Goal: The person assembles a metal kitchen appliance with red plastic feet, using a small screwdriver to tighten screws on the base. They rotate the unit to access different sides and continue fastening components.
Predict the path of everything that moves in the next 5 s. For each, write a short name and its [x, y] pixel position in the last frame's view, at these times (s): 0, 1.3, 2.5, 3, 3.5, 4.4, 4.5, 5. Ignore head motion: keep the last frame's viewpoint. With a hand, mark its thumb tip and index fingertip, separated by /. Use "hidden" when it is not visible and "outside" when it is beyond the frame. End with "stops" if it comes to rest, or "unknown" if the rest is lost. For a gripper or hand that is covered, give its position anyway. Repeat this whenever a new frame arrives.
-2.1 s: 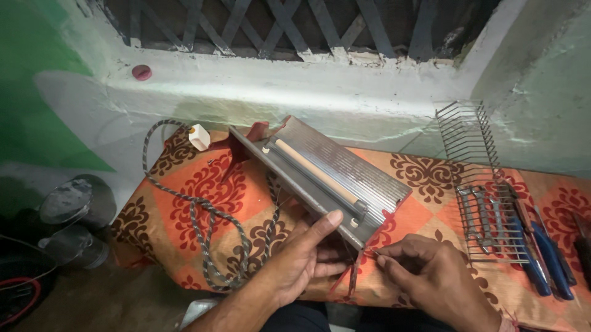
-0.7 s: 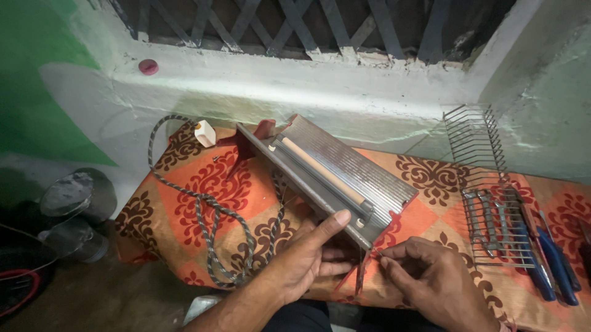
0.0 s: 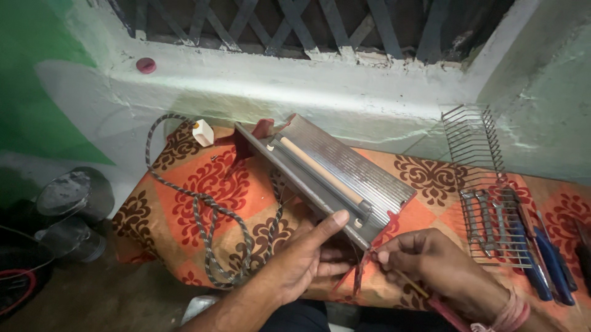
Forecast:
metal rod heater with red plastic feet: [322, 179] [320, 179] [321, 179] [322, 178] [321, 177] [319, 166] stops
small screwdriver with yellow shaft and red handle: [420, 290] [393, 254] [406, 266] [401, 267] [400, 267] [404, 243] [404, 241] [418, 242]
left hand: [338, 215]/[346, 218] [335, 216]/[345, 216] [336, 215]/[343, 215] [336, 215]/[342, 215] [337, 217]/[341, 219] [348, 204]/[354, 205] [346, 200]/[356, 201] [352, 198]/[343, 197]
right hand: [380, 252]/[377, 266] [394, 263]/[390, 252] [418, 281]/[414, 273] [411, 279]/[409, 273] [413, 280]/[409, 275] [412, 253]/[411, 240] [412, 252]/[409, 238] [424, 253]/[419, 238]

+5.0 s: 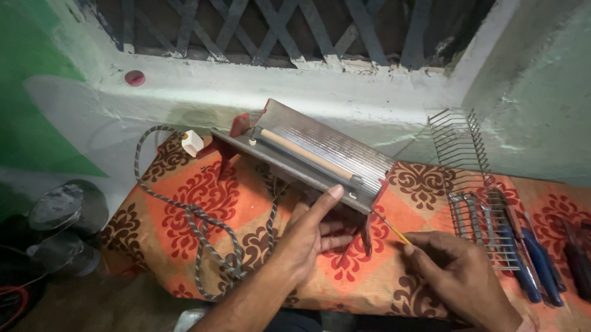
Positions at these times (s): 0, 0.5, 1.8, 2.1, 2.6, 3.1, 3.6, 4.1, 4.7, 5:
small screwdriver with yellow shaft and red handle: [406, 242] [409, 245] [408, 243] [406, 243] [411, 252] [401, 241] [410, 255] [401, 250] [409, 258] [396, 249]
left hand: [336, 194]/[330, 198] [340, 191]/[346, 190] [326, 195]/[348, 193] [324, 196]/[346, 193] [318, 198]/[340, 189] [320, 201]/[341, 191] stops
right hand: [413, 252]/[408, 238] [417, 256]/[417, 245] [416, 254]/[415, 245] [415, 256]/[414, 247] [418, 255]/[408, 250] [416, 261]/[411, 246] [418, 259]/[409, 247] [410, 265]/[404, 247] [413, 270]/[401, 256] [408, 270]/[399, 251]

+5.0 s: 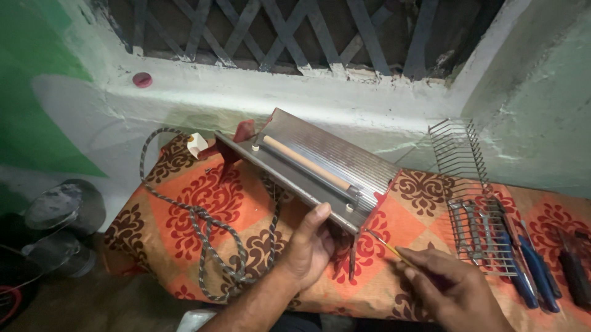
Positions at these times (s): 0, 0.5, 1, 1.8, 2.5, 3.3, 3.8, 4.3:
small screwdriver with yellow shaft and red handle: [398, 255] [407, 266] [411, 267] [413, 268] [414, 268] [416, 268] [402, 257] [405, 262]
right hand: [410, 276]/[401, 257] [413, 274]/[403, 257] [414, 277]/[402, 257] [417, 275]/[407, 259] [420, 278]/[403, 257] [413, 279]/[409, 267] [422, 276]/[416, 260] [415, 267]/[402, 273]

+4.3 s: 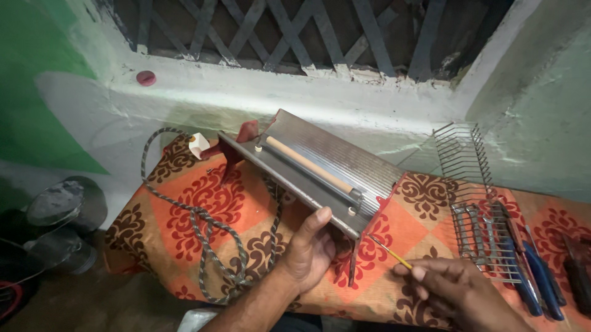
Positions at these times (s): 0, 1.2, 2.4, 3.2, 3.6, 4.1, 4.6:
small screwdriver with yellow shaft and red handle: [408, 266] [404, 266] [403, 269] [400, 268] [402, 270] [395, 263] [405, 274]
right hand: [418, 271]/[405, 277] [412, 281]/[402, 270] [405, 276]/[402, 270] [404, 276]/[399, 266] [404, 277]/[405, 277] [405, 285]/[407, 274] [415, 284]/[405, 270]

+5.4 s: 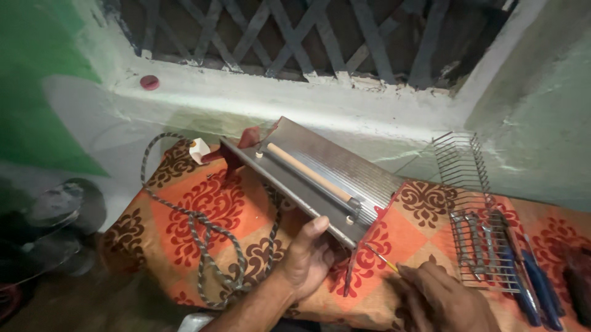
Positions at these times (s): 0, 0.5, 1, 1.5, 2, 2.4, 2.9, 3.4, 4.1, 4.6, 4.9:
small screwdriver with yellow shaft and red handle: [395, 269] [396, 279] [395, 268] [391, 267] [391, 266] [380, 257] [377, 255] [376, 255] [385, 259] [410, 288] [420, 293]
right hand: [408, 291]/[406, 269] [398, 288]/[398, 290] [403, 280]/[403, 275] [393, 274]/[393, 284] [393, 276]/[400, 273] [381, 266]/[381, 258] [377, 264]/[378, 266] [379, 264]/[385, 260] [397, 281]/[403, 254] [430, 308]/[428, 288] [438, 302]/[441, 292]

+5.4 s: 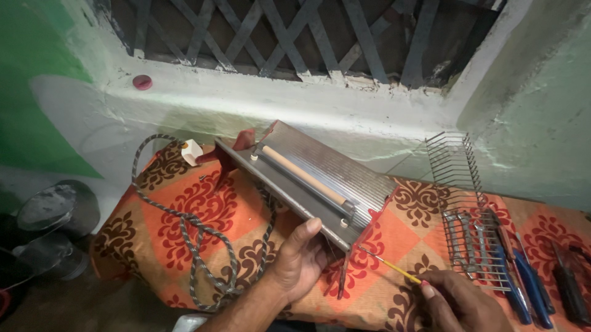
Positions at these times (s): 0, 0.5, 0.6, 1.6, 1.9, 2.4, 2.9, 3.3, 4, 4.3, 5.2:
small screwdriver with yellow shaft and red handle: [415, 279] [414, 281] [415, 281] [415, 285] [414, 286] [414, 289] [410, 291] [410, 294] [407, 296] [410, 290] [409, 285]
right hand: [424, 285]/[423, 276] [421, 285]/[424, 278] [423, 286]/[424, 281] [419, 288]/[420, 281] [421, 290]/[421, 287] [420, 293]/[418, 290] [420, 302]/[420, 290] [418, 301]/[418, 294] [411, 300]/[417, 294] [416, 301]/[418, 293] [413, 297]/[411, 287]

